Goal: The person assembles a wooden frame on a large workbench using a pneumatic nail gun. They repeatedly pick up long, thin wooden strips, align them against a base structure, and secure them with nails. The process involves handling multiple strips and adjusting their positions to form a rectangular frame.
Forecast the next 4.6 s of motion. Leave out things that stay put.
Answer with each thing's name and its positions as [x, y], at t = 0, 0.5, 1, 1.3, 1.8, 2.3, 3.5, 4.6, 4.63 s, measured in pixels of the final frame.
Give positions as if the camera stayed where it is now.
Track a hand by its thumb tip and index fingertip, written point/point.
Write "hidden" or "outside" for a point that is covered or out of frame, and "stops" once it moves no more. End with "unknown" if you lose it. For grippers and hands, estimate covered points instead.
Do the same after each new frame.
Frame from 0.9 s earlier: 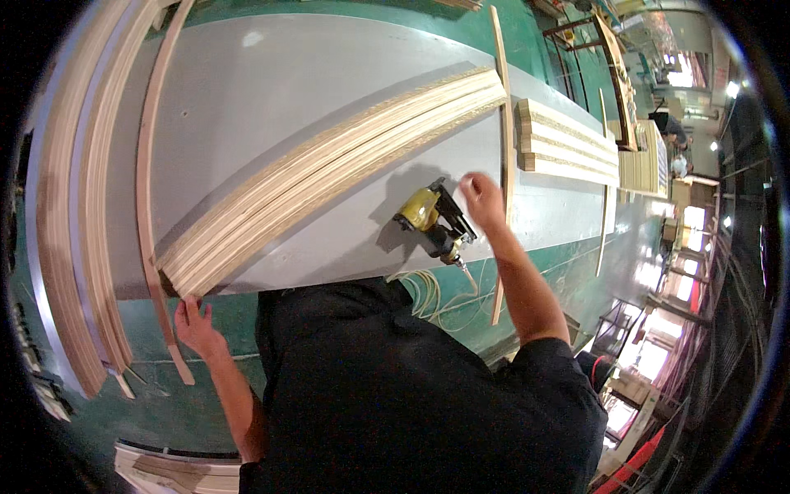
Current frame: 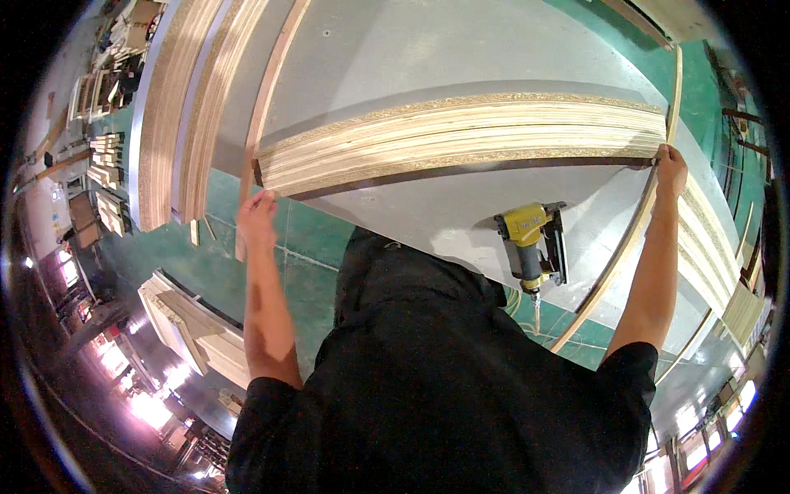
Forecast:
yellow pneumatic nail gun: [531, 237] [531, 237] [531, 237] [531, 237] [531, 237] [531, 237] [537, 228] [411, 228] [397, 221]
left hand: [270, 192]/[264, 190] [271, 189]/[266, 188] [271, 188]/[266, 186] [271, 188]/[266, 185] [272, 186]/[266, 184] [332, 202]/[320, 174] [341, 186]/[341, 168] [343, 178]/[343, 127] [343, 178]/[342, 127]
right hand: [662, 143]/[664, 146] [661, 141]/[665, 144] [661, 141]/[665, 144] [662, 140]/[666, 143] [661, 140]/[664, 142] [570, 225]/[583, 209] [524, 241]/[560, 221] [429, 242]/[419, 213] [416, 234]/[403, 207]

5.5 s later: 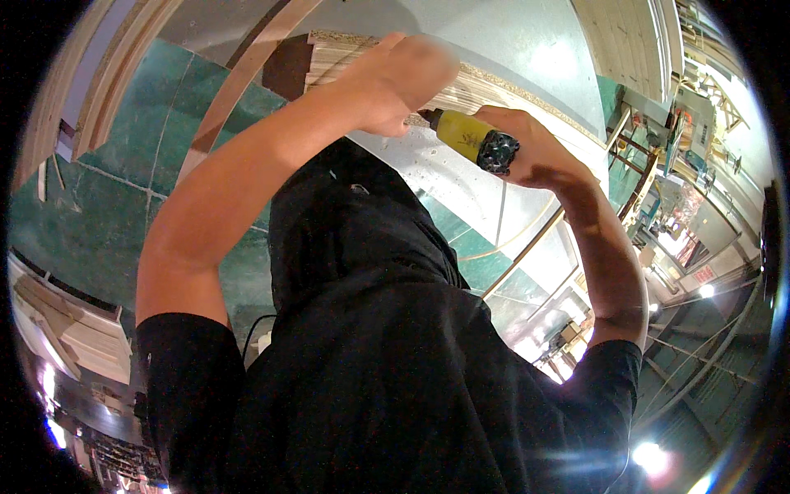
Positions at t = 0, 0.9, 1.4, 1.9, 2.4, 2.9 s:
yellow pneumatic nail gun: [473, 138] [466, 150] [545, 189] [529, 147] [538, 155] [535, 159]
left hand: [399, 114]/[446, 71] [398, 117]/[443, 69] [450, 133]/[503, 92] [493, 130]/[529, 111] stops
right hand: [484, 161]/[472, 132] [482, 173]/[478, 144] [561, 204]/[560, 190] [554, 175]/[549, 146] [558, 173]/[552, 156] [557, 173]/[552, 157]

